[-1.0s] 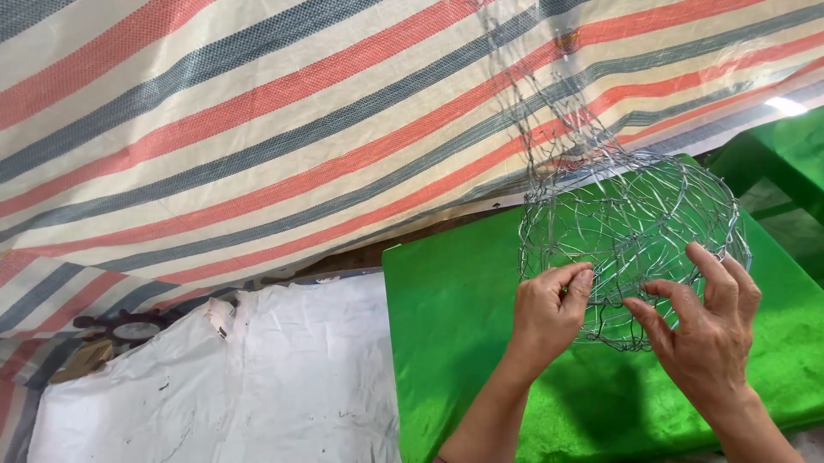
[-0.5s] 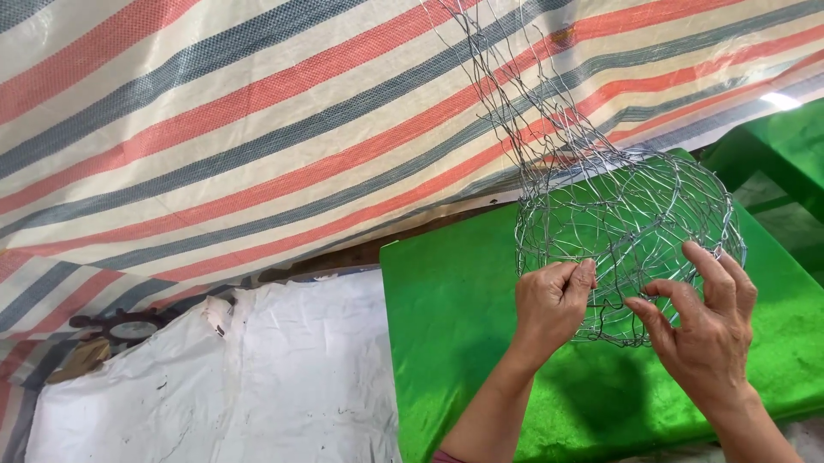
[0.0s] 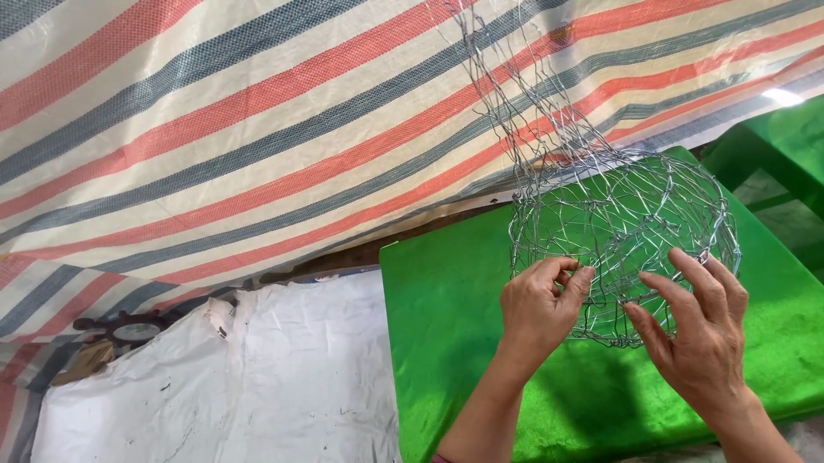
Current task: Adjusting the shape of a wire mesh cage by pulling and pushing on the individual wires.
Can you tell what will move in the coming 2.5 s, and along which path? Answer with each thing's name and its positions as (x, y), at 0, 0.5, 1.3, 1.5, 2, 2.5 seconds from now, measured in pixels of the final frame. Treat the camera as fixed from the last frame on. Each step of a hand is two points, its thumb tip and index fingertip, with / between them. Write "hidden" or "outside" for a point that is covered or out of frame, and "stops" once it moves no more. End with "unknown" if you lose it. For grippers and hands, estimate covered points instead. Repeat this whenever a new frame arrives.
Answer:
wire mesh cage: (614, 223) (591, 222) (612, 231) (609, 230) stops
left hand: (591, 272)/(578, 268) (574, 261)/(554, 282) (582, 266)/(559, 287) (580, 265)/(558, 287) (587, 275)/(569, 272) (587, 283)/(584, 272)
right hand: (627, 309)/(647, 277) (644, 290)/(657, 259) (646, 304)/(654, 271) (655, 292)/(668, 265) (623, 313)/(642, 272) (613, 310)/(634, 282)

